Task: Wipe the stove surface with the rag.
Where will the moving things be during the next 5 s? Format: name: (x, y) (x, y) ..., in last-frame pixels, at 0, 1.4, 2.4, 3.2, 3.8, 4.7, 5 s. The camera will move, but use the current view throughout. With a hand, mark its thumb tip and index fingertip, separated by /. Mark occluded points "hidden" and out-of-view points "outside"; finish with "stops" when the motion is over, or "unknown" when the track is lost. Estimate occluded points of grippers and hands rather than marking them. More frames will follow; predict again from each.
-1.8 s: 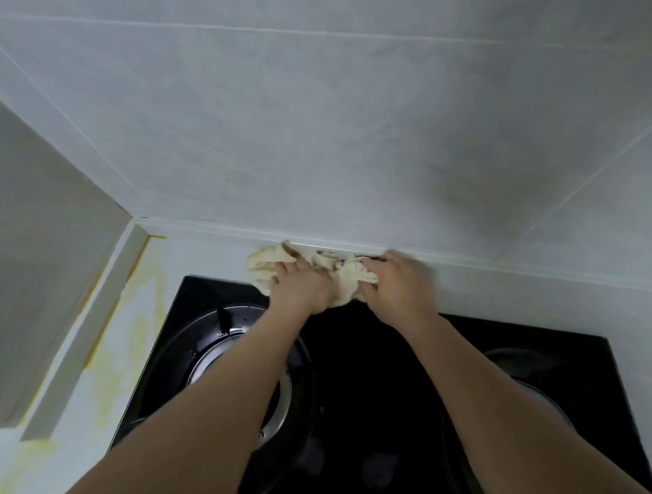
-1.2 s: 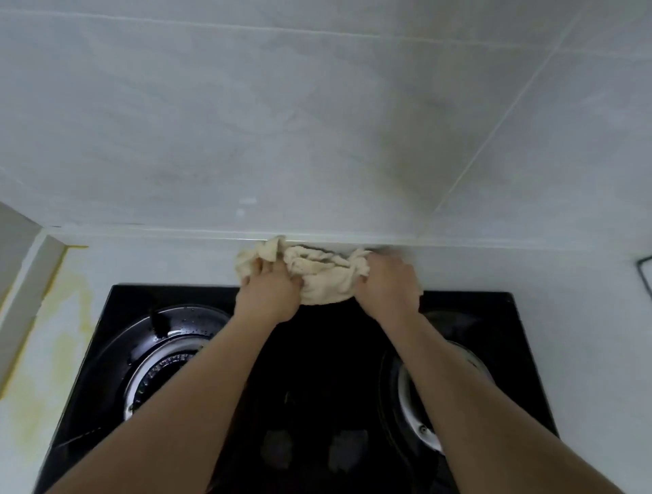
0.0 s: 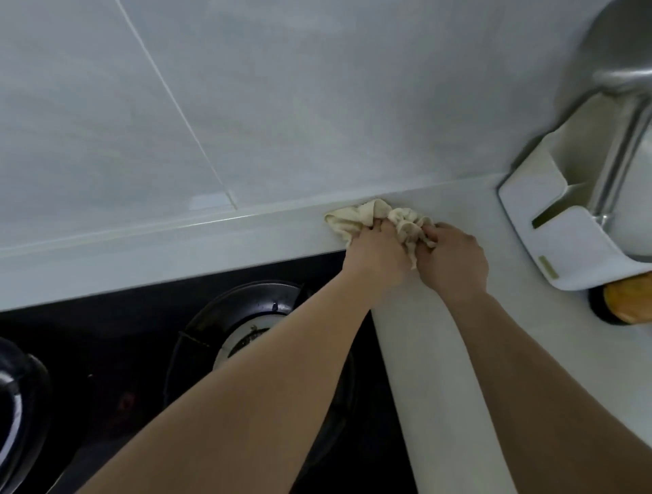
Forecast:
cream rag with red print: (389, 218) outside outside outside outside outside outside
left hand: (401, 245)/(384, 226) outside outside outside outside outside outside
right hand: (421, 242)/(422, 247) outside outside outside outside outside outside

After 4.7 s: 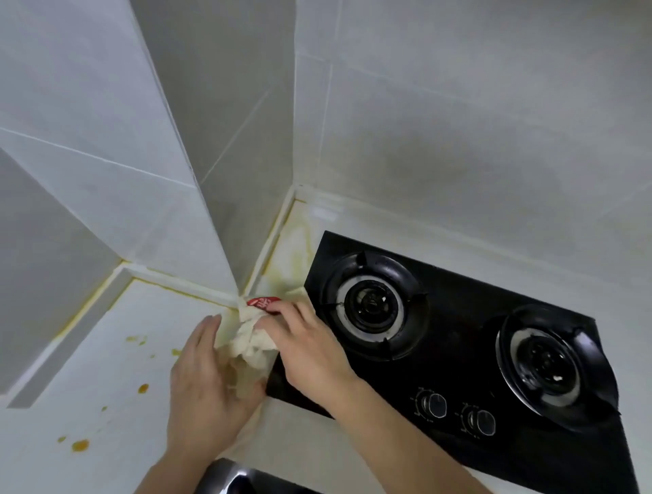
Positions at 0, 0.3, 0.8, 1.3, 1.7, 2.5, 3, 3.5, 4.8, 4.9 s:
cream rag with red print: (251, 341) (284, 339) (308, 248) (300, 262) (298, 269) (298, 254) (284, 295) (273, 333) (291, 292) (293, 293)
left hand: (262, 378)/(220, 326) (289, 350)/(277, 322) (301, 247)/(301, 221) (325, 217)/(318, 191) (321, 225)/(308, 201) (303, 265)/(287, 250) (308, 236)/(308, 213) (273, 346)/(275, 319) (322, 240)/(305, 220) (322, 234)/(305, 216)
right hand: (297, 353)/(262, 328) (317, 308)/(292, 289) (335, 246)/(348, 239) (332, 252)/(350, 253) (326, 255)/(345, 259) (326, 252)/(340, 262) stops

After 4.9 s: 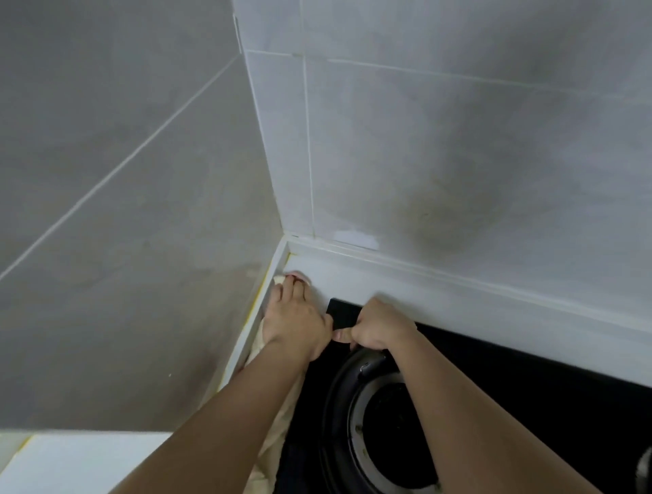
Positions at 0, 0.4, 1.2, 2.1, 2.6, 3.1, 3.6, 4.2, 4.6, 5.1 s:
cream rag with red print: (285, 405) (286, 373) (283, 381) (275, 407) (275, 458) (279, 435) (284, 374) (278, 414) (261, 438) outside
left hand: (325, 308)/(301, 280) (324, 286)/(308, 265) (305, 280)/(301, 255) (317, 300)/(294, 273) (274, 445)/(265, 411) (259, 368)/(272, 345) (302, 273)/(297, 239) (278, 320)/(265, 279) (228, 477)/(211, 414) outside/(208, 457)
right hand: (330, 335)/(355, 343) (326, 336)/(353, 338) (330, 335)/(357, 337) (331, 335)/(356, 343) (332, 335)/(363, 339) (328, 358)/(338, 340) (329, 357)/(336, 334) (333, 359)/(337, 345) (306, 389)/(309, 357) outside/(236, 449)

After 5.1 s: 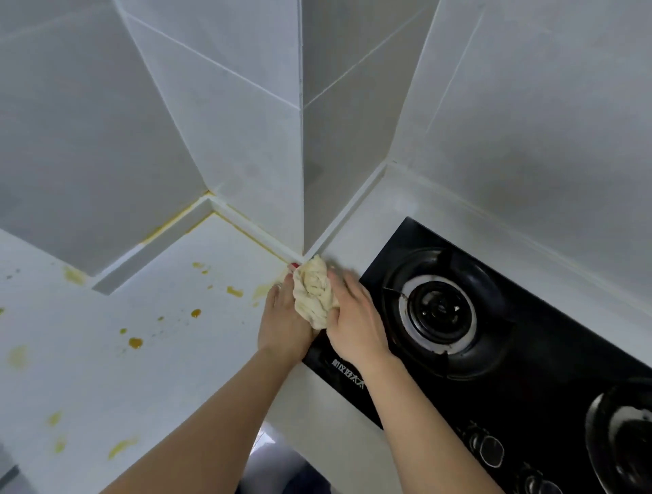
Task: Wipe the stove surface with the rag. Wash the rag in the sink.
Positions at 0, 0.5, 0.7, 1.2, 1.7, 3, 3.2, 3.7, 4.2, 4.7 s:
cream rag with red print: (312, 292) (227, 384) (197, 394) outside outside outside outside outside outside outside
left hand: (318, 315)/(308, 271) (213, 411)/(231, 362) (182, 423)/(202, 384) outside outside outside outside outside outside outside
right hand: (337, 307)/(334, 267) (218, 414)/(245, 360) (188, 416)/(212, 384) outside outside outside outside outside outside outside

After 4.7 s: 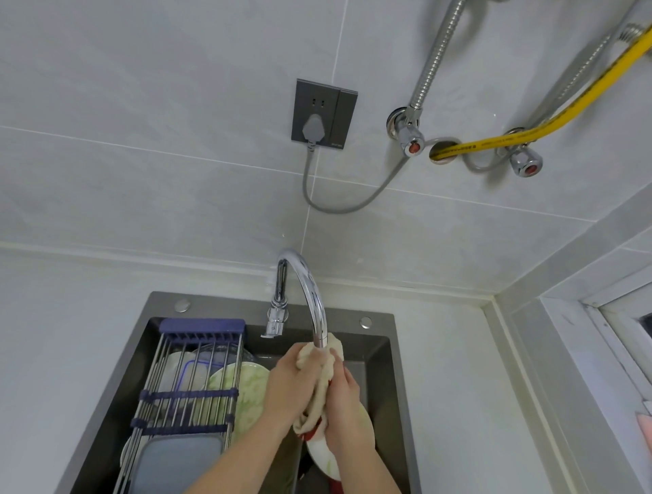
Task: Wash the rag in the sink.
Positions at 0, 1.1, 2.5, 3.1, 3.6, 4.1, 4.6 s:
cream rag with red print: (321, 382) (316, 389) (314, 372) (315, 377) (321, 377) (316, 369) (310, 363)
left hand: (318, 346)/(323, 353) (286, 339)/(300, 355) (295, 353)/(310, 356) (300, 348)/(301, 348) (300, 348)/(327, 370) (306, 339)/(307, 334) (307, 346)/(305, 347)
right hand: (329, 351)/(314, 362) (372, 371)/(354, 378) (346, 367)/(338, 374) (338, 353)/(320, 363) (352, 352)/(324, 353) (335, 360)/(340, 354) (327, 347)/(317, 361)

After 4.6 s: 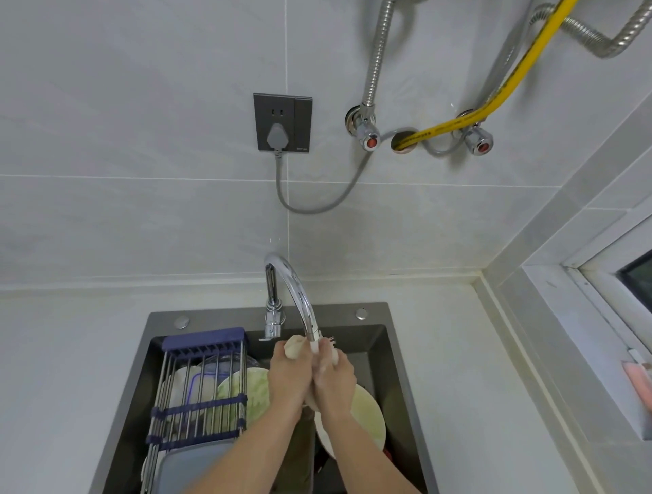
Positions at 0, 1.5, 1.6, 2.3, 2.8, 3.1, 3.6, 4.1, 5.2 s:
cream rag with red print: (308, 359) (321, 383) (324, 384) (318, 391) (316, 378) (314, 384) (307, 377) (310, 379) (321, 372)
left hand: (303, 342)/(301, 344) (321, 364)/(323, 361) (325, 368)/(323, 355) (290, 364)/(276, 328) (307, 341)/(321, 361) (320, 364)/(313, 356) (305, 343)/(310, 347) (295, 333)/(304, 344) (305, 340)/(313, 342)
right hand: (322, 340)/(315, 356) (348, 355)/(333, 370) (335, 350)/(311, 374) (332, 372)/(334, 370) (326, 389)/(330, 342) (331, 391)/(326, 360) (314, 348)/(315, 354) (323, 347)/(318, 383) (327, 343)/(328, 371)

